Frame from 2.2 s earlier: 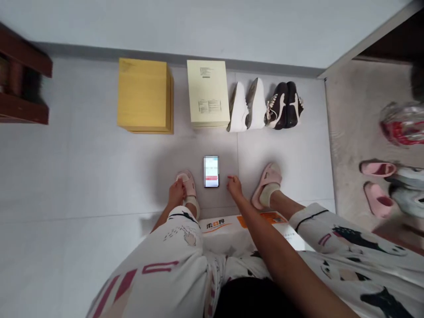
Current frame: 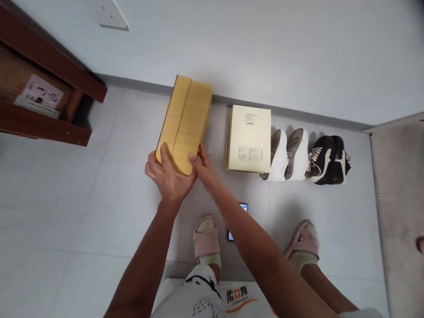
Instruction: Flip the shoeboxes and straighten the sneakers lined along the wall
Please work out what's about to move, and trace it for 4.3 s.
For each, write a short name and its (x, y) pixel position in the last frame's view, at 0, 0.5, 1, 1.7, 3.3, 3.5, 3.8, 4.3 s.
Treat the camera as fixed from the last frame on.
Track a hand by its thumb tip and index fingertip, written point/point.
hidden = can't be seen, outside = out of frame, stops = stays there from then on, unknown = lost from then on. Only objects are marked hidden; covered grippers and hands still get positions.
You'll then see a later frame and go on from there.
yellow MMOK shoebox: (184, 125) (194, 132) (203, 134) (193, 136) (192, 131) stops
cream shoebox: (249, 140) (249, 140) (249, 140) (249, 140) (247, 130) (251, 131) (253, 133) (247, 138)
left hand: (195, 164)/(164, 146) (200, 172)/(166, 150) (179, 158)/(181, 160) (174, 155)/(168, 152) (241, 156)/(234, 149) (243, 158)/(236, 151) (229, 159)/(228, 160) (232, 164)/(221, 157)

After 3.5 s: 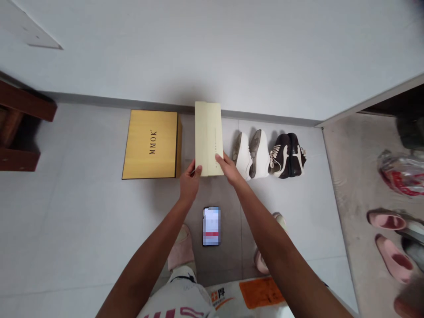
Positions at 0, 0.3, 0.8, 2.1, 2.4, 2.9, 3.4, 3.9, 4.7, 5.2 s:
white sneaker: (242, 155) (242, 155) (242, 155) (243, 155) (241, 157) (241, 148) (239, 144) stops
white sneaker: (259, 155) (259, 155) (259, 155) (259, 153) (261, 151) (265, 146) (259, 148) (256, 145) stops
black sneaker with cream laces: (280, 155) (280, 155) (280, 155) (280, 155) (280, 155) (280, 155) (280, 155) (280, 155) (278, 153) (279, 143)
left hand: (201, 165)/(198, 159) (196, 166)/(197, 167) (195, 172)/(187, 166) (249, 183)/(250, 174) (249, 179)/(249, 179) (244, 170)/(243, 169) (244, 165)/(243, 164) (241, 165)/(239, 164) (276, 177)/(274, 173) (283, 163)/(285, 161)
right hand: (216, 154)/(216, 147) (227, 153)/(226, 146) (227, 157)/(221, 158) (265, 178)/(266, 171) unknown

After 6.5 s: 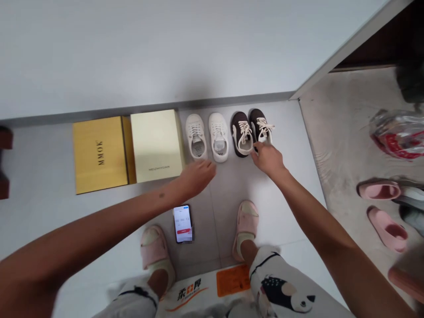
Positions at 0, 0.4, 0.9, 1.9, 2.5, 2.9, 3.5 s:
yellow MMOK shoebox: (102, 154) (102, 154) (103, 156) (90, 150) stops
cream shoebox: (156, 146) (156, 146) (156, 146) (156, 146) (139, 140) (143, 131) (148, 142)
left hand: (213, 172)/(210, 174) (127, 236)/(125, 247) (82, 185)/(93, 183) (135, 191)/(137, 181) (155, 196)/(137, 177) (137, 172)/(138, 159) (197, 171)/(197, 158)
right hand: (253, 154)/(254, 147) (226, 220)/(222, 213) (116, 186)/(134, 175) (174, 176)/(189, 173) (172, 158)/(177, 155) (168, 153)/(176, 147) (212, 159)/(215, 153)

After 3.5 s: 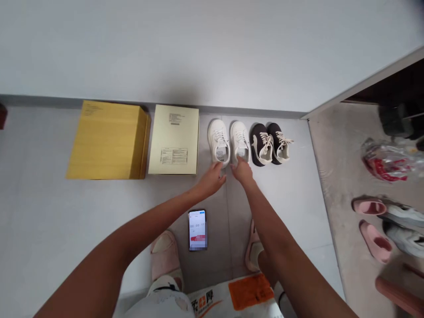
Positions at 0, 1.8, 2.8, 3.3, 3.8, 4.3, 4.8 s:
yellow MMOK shoebox: (109, 140) (109, 140) (110, 141) (115, 142) (115, 141) (94, 142) (99, 139)
left hand: (222, 176)/(221, 163) (271, 198)/(277, 186) (61, 171)/(81, 172) (78, 172)/(90, 171) (68, 168)/(91, 167) (46, 174)/(57, 173) (83, 172)/(88, 172)
right hand: (235, 165)/(236, 160) (291, 150)/(295, 148) (117, 172)/(137, 161) (116, 164)/(138, 157) (118, 161)/(140, 157) (107, 168)/(133, 153) (100, 160)/(126, 144)

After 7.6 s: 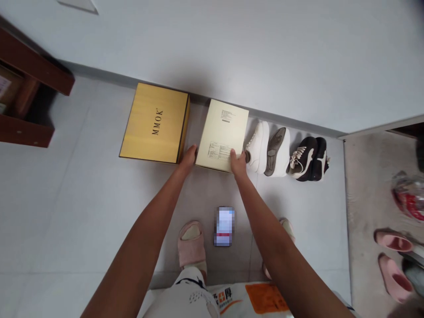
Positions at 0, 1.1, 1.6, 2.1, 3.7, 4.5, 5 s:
cream shoebox: (223, 135) (211, 127) (219, 128) (223, 131) (214, 133) stops
white sneaker: (257, 148) (257, 148) (257, 148) (257, 148) (258, 148) (252, 138) (252, 139)
white sneaker: (278, 152) (278, 152) (278, 152) (278, 152) (276, 152) (273, 144) (271, 144)
right hand: (232, 149)/(238, 149) (220, 149)/(220, 142) (229, 150)/(232, 138) (247, 149)/(238, 145) (273, 174)/(273, 171) (269, 163)/(266, 160) (268, 162)/(267, 159)

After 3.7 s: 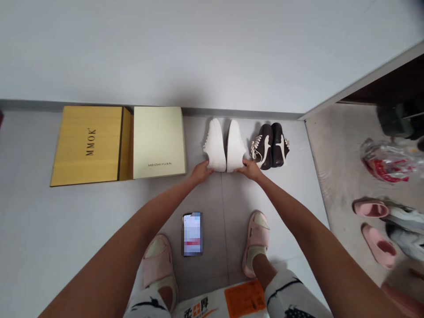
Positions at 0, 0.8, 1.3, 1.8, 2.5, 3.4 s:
white sneaker: (215, 147) (207, 138) stops
white sneaker: (236, 147) (229, 139) stops
black sneaker with cream laces: (262, 147) (262, 147) (262, 147) (264, 145) (253, 137) (252, 142)
black sneaker with cream laces: (280, 146) (280, 146) (280, 146) (276, 142) (271, 138) (271, 139)
left hand: (214, 171)/(212, 168) (212, 160)/(213, 159) (213, 158)/(213, 157) (258, 171)/(254, 165) (257, 158)/(258, 154) (233, 177)/(230, 180)
right hand: (235, 170)/(236, 167) (227, 160)/(226, 157) (226, 159)/(227, 156) unknown

